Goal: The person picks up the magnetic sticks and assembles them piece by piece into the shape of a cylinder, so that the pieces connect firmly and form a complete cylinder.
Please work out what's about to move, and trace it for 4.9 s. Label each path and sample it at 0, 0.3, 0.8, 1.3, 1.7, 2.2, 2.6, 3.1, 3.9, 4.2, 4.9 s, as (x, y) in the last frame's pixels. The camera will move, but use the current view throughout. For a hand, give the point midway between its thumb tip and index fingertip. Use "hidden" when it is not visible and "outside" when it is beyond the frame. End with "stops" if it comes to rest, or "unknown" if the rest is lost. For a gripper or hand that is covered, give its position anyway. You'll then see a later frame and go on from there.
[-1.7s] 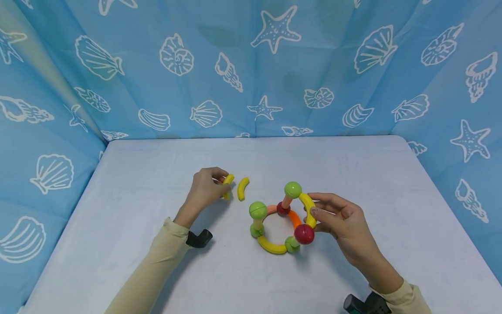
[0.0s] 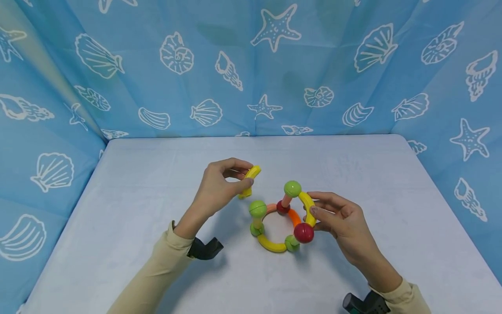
yellow curved magnetic stick: (249, 178) (256, 178) (263, 180) (265, 184) (267, 187) (267, 188) (267, 187) (267, 187) (276, 185) (282, 182) (291, 180)
left hand: (257, 174) (263, 174) (271, 177) (273, 183) (275, 185) (273, 185) (264, 181) (258, 220) (260, 218) (261, 211) (255, 195)
right hand: (311, 200) (311, 200) (311, 198) (311, 198) (310, 197) (309, 197) (314, 192) (291, 199) (294, 211) (298, 214) (303, 214)

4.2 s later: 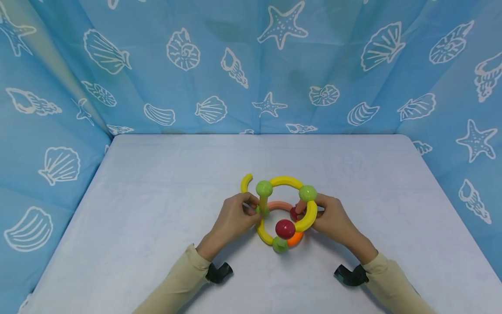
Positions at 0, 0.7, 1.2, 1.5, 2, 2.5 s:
left hand: (264, 208) (258, 192) (251, 180) (251, 181) (249, 181) (255, 185)

